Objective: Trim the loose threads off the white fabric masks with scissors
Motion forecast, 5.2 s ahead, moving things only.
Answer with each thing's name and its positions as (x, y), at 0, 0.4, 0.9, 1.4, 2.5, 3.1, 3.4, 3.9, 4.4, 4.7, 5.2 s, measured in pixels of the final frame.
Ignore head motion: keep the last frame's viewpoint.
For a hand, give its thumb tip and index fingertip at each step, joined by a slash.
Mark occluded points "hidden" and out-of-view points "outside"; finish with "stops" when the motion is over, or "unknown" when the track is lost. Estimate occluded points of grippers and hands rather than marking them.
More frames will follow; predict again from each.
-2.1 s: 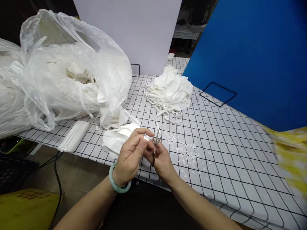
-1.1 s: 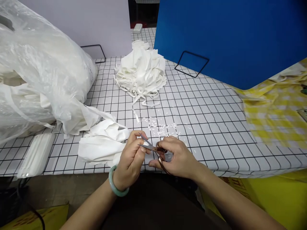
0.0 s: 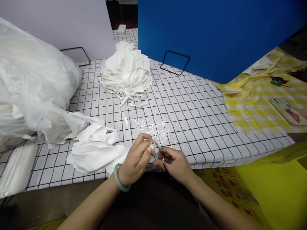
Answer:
metal scissors with copper handles: (161, 151) (158, 154) (151, 157) (153, 161) (154, 159) (177, 132) (138, 142) (110, 129) (110, 133) (106, 129) (119, 131)
white fabric mask with straps: (96, 157) (87, 161) (84, 161) (86, 160) (89, 161) (88, 161) (74, 177) (97, 180) (97, 177) (92, 186) (103, 185)
left hand: (151, 146)/(154, 156) (139, 147)/(143, 158) (132, 146)/(137, 156) (130, 147)/(136, 158) (140, 155)/(145, 165) (135, 157)/(139, 170) outside (87, 153)/(91, 144) (90, 157)/(94, 153) (86, 167)/(97, 172) (97, 147)/(106, 156)
right hand: (152, 160)/(163, 161) (145, 159)/(152, 150) (143, 171)/(156, 165) (147, 175)/(163, 172) (146, 173)/(164, 168) (163, 139)/(163, 141) (125, 147)/(133, 140) (97, 144)/(107, 137) (97, 152)/(106, 143) (90, 155)/(101, 142) (101, 153)/(114, 143)

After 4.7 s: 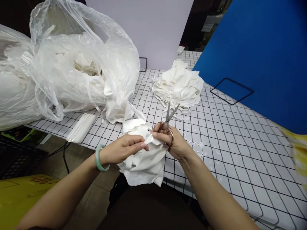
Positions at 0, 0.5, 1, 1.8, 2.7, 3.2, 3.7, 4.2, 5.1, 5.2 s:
metal scissors with copper handles: (167, 123) (175, 129) (187, 141) (183, 155) (187, 156) (200, 162) (160, 165) (281, 18) (179, 146) (182, 159)
white fabric mask with straps: (145, 161) (159, 164) (163, 161) (151, 146) (157, 146) (161, 149) (144, 156) (177, 82) (178, 74) (178, 74)
white fabric mask with straps: (135, 127) (135, 127) (135, 127) (135, 127) (135, 127) (135, 127) (135, 127) (135, 127) (152, 136) (153, 141)
left hand: (147, 144)/(148, 153) (162, 133)/(166, 144) (174, 139)/(181, 148) (176, 144)/(179, 154) (182, 148)/(181, 158) (193, 151)/(194, 159) (129, 119)/(132, 132) (183, 25)/(197, 9) (131, 120)/(143, 113) (134, 123)/(146, 117)
right hand: (151, 136)/(155, 132) (160, 140)/(163, 137) (170, 142)/(170, 143) (173, 160)/(184, 164) (178, 159)/(192, 169) (189, 163)/(197, 174) (153, 165)/(157, 163) (204, 53)/(219, 49) (162, 156)/(167, 151) (168, 171)/(174, 167)

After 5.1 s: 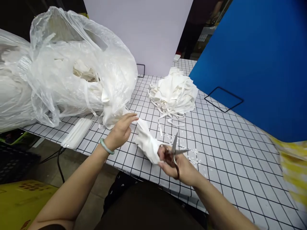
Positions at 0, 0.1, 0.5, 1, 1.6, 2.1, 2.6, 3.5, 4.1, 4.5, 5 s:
metal scissors with copper handles: (173, 155) (176, 167) (165, 144) (180, 119) (149, 120) (173, 161) (179, 166) (184, 167) (208, 167) (161, 169) (166, 196)
white fabric mask with straps: (148, 142) (149, 148) (146, 160) (149, 153) (145, 167) (144, 156) (145, 153) (149, 153) (154, 156) (139, 157) (137, 152)
left hand: (128, 127)/(140, 120) (130, 129)/(143, 123) (145, 128)/(145, 130) (131, 143)/(127, 150) (146, 133)/(152, 145) (167, 152)/(171, 164) (172, 157)/(176, 168) (179, 160)/(186, 170) (186, 154)/(185, 164) (137, 112)/(135, 114) (138, 157)/(138, 160)
right hand: (157, 164)/(162, 159) (162, 179)/(169, 175) (150, 149)/(161, 145) (163, 124)/(166, 121) (134, 133)/(138, 133) (162, 170)/(175, 169) (169, 176)/(186, 179) (174, 174)/(195, 182) (196, 168)/(195, 170) (156, 173)/(159, 168) (150, 204)/(156, 203)

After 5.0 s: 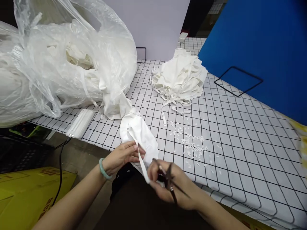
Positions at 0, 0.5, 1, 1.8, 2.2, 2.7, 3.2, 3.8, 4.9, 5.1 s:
metal scissors with copper handles: (169, 181) (149, 129) (161, 137) (170, 151) (170, 151) (180, 154) (208, 160) (189, 83) (151, 123) (159, 137)
white fabric mask with straps: (140, 141) (139, 146) (140, 146) (137, 137) (137, 136) (141, 136) (142, 136) (159, 102) (179, 62) (179, 62)
white fabric mask with straps: (118, 107) (118, 107) (118, 107) (118, 107) (118, 107) (118, 107) (118, 107) (118, 107) (136, 126) (144, 139)
left hand: (140, 144)/(141, 148) (138, 142)/(137, 155) (143, 138)/(148, 145) (159, 141)/(162, 151) (161, 143)/(165, 151) (173, 145)/(176, 153) (174, 145)/(174, 153) (165, 81)/(164, 82) (153, 148)/(153, 152) (158, 175)/(152, 175)
right hand: (152, 188)/(158, 187) (143, 132)/(139, 128) (144, 139)/(148, 139) (158, 159)/(173, 161) (158, 158)/(175, 162) (168, 158)/(187, 168) (190, 158)/(190, 156) (171, 85)/(176, 84) (142, 126)/(149, 125) (150, 136)/(157, 136)

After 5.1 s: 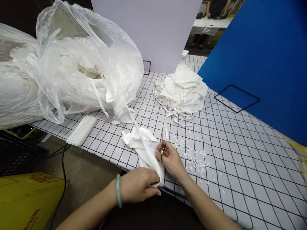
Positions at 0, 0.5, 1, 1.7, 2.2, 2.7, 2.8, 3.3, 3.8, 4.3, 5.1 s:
metal scissors with copper handles: (162, 149) (153, 135) (180, 131) (184, 161) (188, 164) (189, 166) (190, 166) (207, 179) (195, 157) (171, 144) (179, 156)
white fabric mask with straps: (145, 150) (149, 163) (155, 158) (154, 146) (156, 143) (157, 141) (157, 141) (157, 145) (155, 155) (151, 155) (151, 152)
left hand: (160, 192)/(154, 192) (144, 126)/(142, 129) (166, 147)/(168, 154) (178, 150)/(181, 159) (182, 154)/(184, 166) (183, 157)/(192, 167) (183, 157)/(192, 167) (197, 165)/(201, 175) (133, 151)/(139, 148) (125, 149)/(123, 151) (150, 161)/(150, 171)
right hand: (153, 148)/(159, 148) (147, 140)/(153, 136) (163, 137)/(165, 136) (174, 172)/(187, 172) (178, 174)/(194, 178) (180, 173)/(196, 180) (182, 173)/(196, 181) (194, 178)/(199, 188) (177, 155)/(181, 154) (161, 147)/(163, 142) (162, 158)/(166, 151)

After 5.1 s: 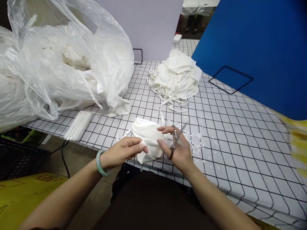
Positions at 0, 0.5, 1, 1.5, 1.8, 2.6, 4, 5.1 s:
metal scissors with copper handles: (175, 139) (173, 140) (182, 152) (182, 153) (183, 153) (205, 153) (145, 114) (187, 160)
white fabric mask with straps: (148, 138) (142, 129) (148, 129) (148, 129) (148, 129) (156, 138) (174, 66) (174, 66)
white fabric mask with straps: (119, 107) (119, 107) (119, 107) (119, 107) (119, 107) (119, 107) hidden (163, 158)
left hand: (146, 145)/(148, 155) (159, 130)/(167, 141) (176, 144)/(178, 155) (174, 147)/(178, 155) (178, 147)/(182, 157) (157, 134)/(156, 142) unknown
right hand: (158, 143)/(162, 135) (155, 145)/(158, 143) (171, 162)/(188, 164) (171, 162)/(189, 167) (173, 162)/(193, 169) (184, 154)/(191, 147) (136, 115)/(143, 111) (175, 160)/(180, 160)

